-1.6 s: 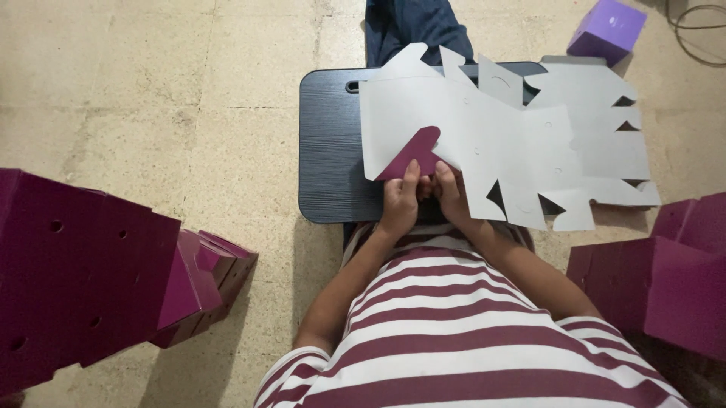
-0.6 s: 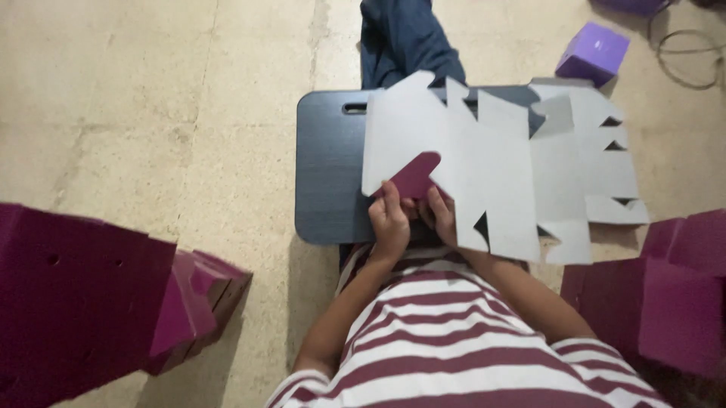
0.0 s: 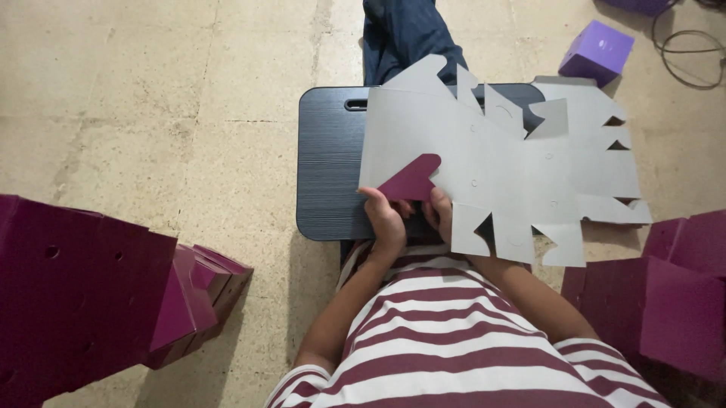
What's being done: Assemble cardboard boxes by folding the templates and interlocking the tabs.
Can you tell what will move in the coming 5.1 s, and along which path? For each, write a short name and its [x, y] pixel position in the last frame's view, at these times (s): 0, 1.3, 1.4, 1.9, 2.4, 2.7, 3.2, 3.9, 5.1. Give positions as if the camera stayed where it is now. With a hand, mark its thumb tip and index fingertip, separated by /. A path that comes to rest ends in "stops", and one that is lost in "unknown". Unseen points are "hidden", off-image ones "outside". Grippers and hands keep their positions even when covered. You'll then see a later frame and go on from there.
maroon and white cardboard box template: [471, 161] [467, 165] [471, 165] [473, 164] [476, 150] [476, 148] [452, 141] [448, 141] [438, 143]
left hand: [360, 189]/[406, 205] [407, 186]/[416, 189] [404, 187]/[410, 184] [405, 185]/[409, 181] [415, 183]/[414, 175] [424, 190]/[426, 179] [426, 190]/[427, 179] [429, 183]/[434, 184] [402, 171]/[416, 191]
right hand: [434, 190]/[436, 195] [423, 201]/[430, 209] [438, 203]/[441, 188] [455, 192]/[444, 196] [446, 183]/[441, 206] [444, 179]/[442, 202] [437, 178]/[439, 214] [442, 171]/[438, 201] [428, 178]/[430, 203]

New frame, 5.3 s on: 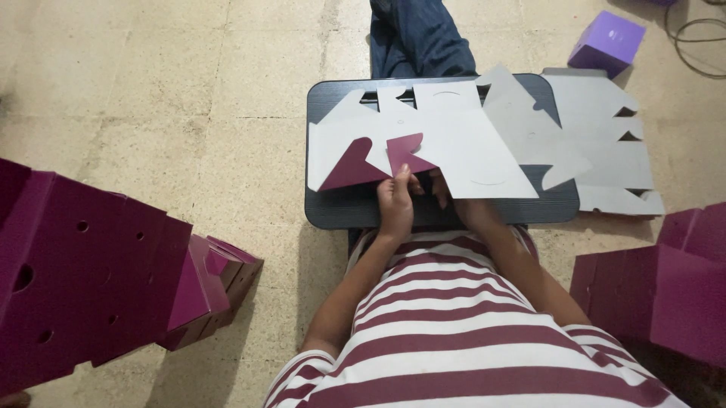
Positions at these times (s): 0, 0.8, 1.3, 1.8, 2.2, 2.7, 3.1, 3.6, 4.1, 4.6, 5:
maroon and white cardboard box template: [442, 134] [443, 129] [437, 130] [443, 128] [432, 130] [429, 130] [425, 126] [426, 126] [413, 126] stops
left hand: [406, 165]/[419, 186] [433, 178]/[440, 198] [425, 175]/[432, 190] [433, 173]/[437, 196] [422, 169]/[430, 189] [425, 164]/[434, 190] [421, 164]/[431, 192] [427, 164]/[436, 191] [413, 164]/[423, 182] [439, 171]/[447, 188] [431, 166]/[441, 185]
right hand: [441, 174]/[437, 195] [447, 170]/[448, 190] [445, 171]/[441, 199] [447, 171]/[440, 197] [451, 168]/[443, 191] [447, 167]/[442, 195] [454, 164]/[440, 189] [455, 163]/[439, 191] [458, 159]/[441, 186] [454, 160]/[443, 188] [443, 168]/[445, 201]

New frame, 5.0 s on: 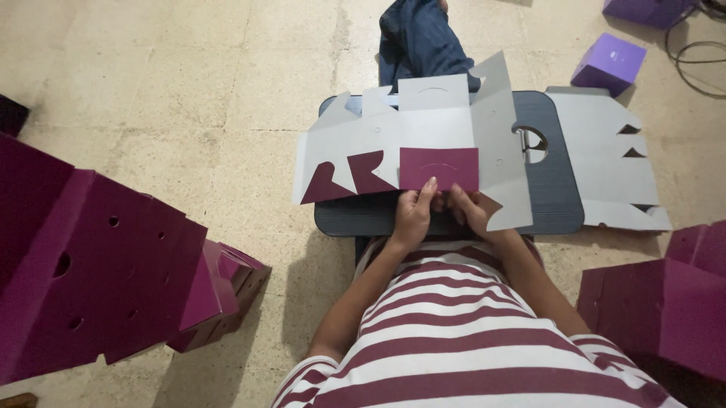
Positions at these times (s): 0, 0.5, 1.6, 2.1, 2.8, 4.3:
maroon and white cardboard box template: [417, 141] [410, 147] [413, 152] [417, 148] [409, 143] [482, 152]
left hand: [434, 180]/[444, 198] [438, 184]/[446, 201] [445, 187]/[452, 203] [442, 185]/[448, 203] [424, 176]/[435, 178] [435, 191]/[442, 186]
right hand: [445, 182]/[448, 214] [477, 188]/[474, 212] [501, 180]/[493, 201] [516, 177]/[504, 199] [506, 188]/[496, 208] [533, 178]/[504, 181]

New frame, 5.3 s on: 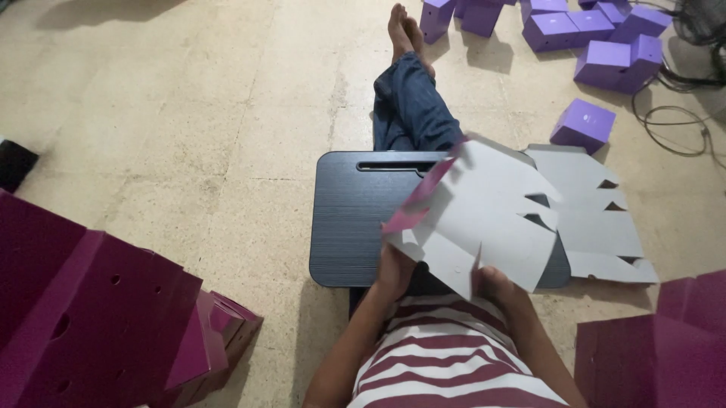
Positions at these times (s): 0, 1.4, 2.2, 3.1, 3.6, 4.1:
maroon and white cardboard box template: [474, 213] [494, 215] [482, 217] [486, 206] [490, 204] [473, 211]
left hand: [382, 213]/[415, 215] [413, 239]/[424, 263] [400, 237]/[413, 265] [414, 243]/[424, 259] [416, 249]/[425, 267] [420, 240]/[405, 226]
right hand: [478, 257]/[473, 263] [441, 230]/[439, 274] [445, 239]/[446, 268] [491, 235]/[485, 251] [504, 255]/[522, 225] [479, 249]/[486, 248]

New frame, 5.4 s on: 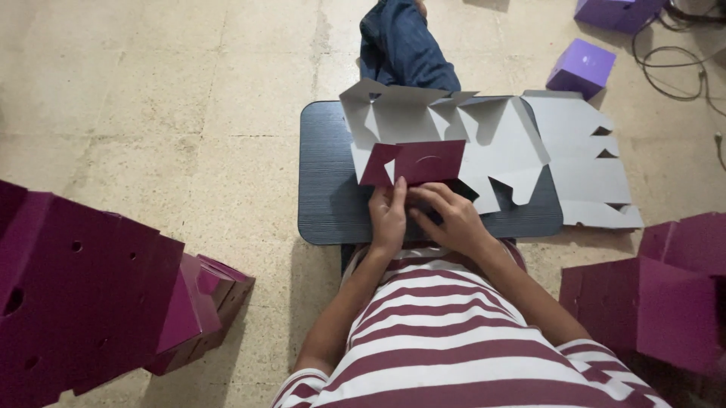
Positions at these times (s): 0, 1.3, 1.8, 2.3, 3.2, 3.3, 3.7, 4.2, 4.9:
maroon and white cardboard box template: [445, 145] [458, 157] [466, 154] [466, 159] [454, 153] [450, 155] [450, 155] [444, 152] [428, 155]
left hand: [404, 180]/[402, 169] [427, 190]/[427, 177] [422, 183]/[433, 205] [413, 181]/[424, 207] [406, 179]/[425, 202] [408, 181]/[425, 202] [413, 180]/[430, 204] [404, 179]/[423, 204] [404, 180]/[421, 203]
right hand: [411, 212]/[409, 188] [442, 183]/[438, 189] [441, 183]/[441, 203] [445, 184]/[442, 206] [446, 176]/[439, 202] [445, 177]/[439, 203] [448, 174]/[444, 204] [451, 171]/[442, 195] [436, 195]/[435, 213]

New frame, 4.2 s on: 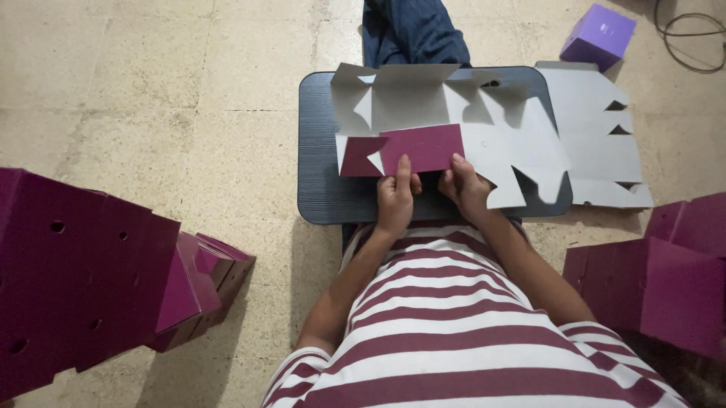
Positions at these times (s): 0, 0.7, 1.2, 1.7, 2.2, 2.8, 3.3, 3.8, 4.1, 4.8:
maroon and white cardboard box template: [447, 131] [430, 135] [435, 132] [444, 125] [407, 138] [416, 131] [403, 133] [397, 133] [407, 132] [396, 134]
left hand: [405, 160]/[424, 186] [404, 161]/[421, 185] [408, 164]/[419, 182] [430, 183]/[438, 192] [420, 173]/[427, 189] [427, 167]/[438, 186] [410, 163]/[423, 185] [408, 165]/[414, 186] [416, 165]/[423, 188] [431, 171]/[423, 193]
right hand: [454, 151]/[444, 177] [438, 176]/[436, 195] [465, 162]/[449, 175] [450, 166]/[440, 184] [442, 164]/[440, 192] [448, 160]/[438, 185] [447, 158]/[440, 186] [458, 159]/[447, 176] [464, 153]/[459, 176] [451, 164]/[452, 192]

